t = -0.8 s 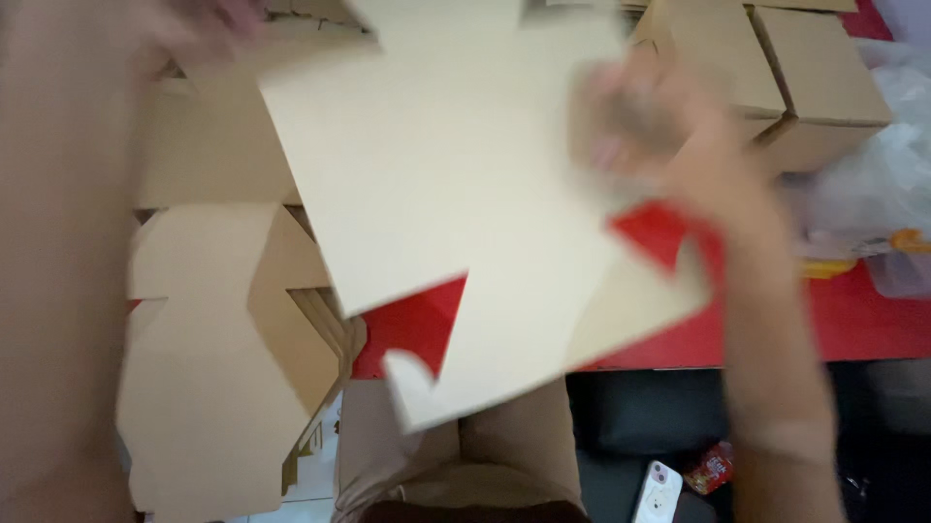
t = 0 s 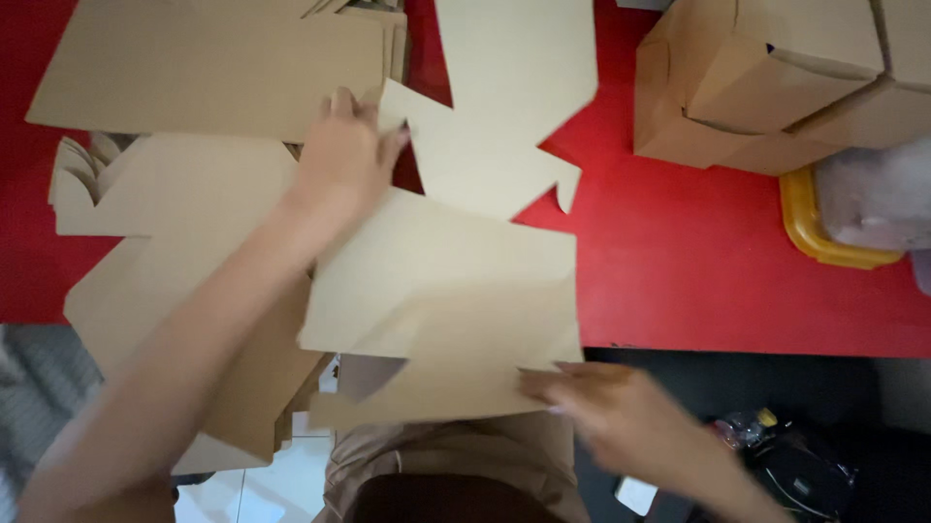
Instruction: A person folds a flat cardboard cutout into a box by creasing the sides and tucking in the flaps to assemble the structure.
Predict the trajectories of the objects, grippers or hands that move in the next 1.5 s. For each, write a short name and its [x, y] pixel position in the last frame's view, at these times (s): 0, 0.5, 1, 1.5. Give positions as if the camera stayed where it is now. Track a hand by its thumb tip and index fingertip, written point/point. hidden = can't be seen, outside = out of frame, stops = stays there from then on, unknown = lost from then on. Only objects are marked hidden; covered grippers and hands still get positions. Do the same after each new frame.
flat die-cut cardboard box blank: [468, 232] [506, 208] [500, 206] [519, 320]
left hand: [403, 132]/[370, 136] [540, 388]/[556, 301] [532, 341]/[529, 294] [500, 356]/[517, 317]
right hand: [560, 400]/[523, 387] [567, 305]/[567, 302] [551, 337]/[531, 308] [659, 373]/[621, 357]

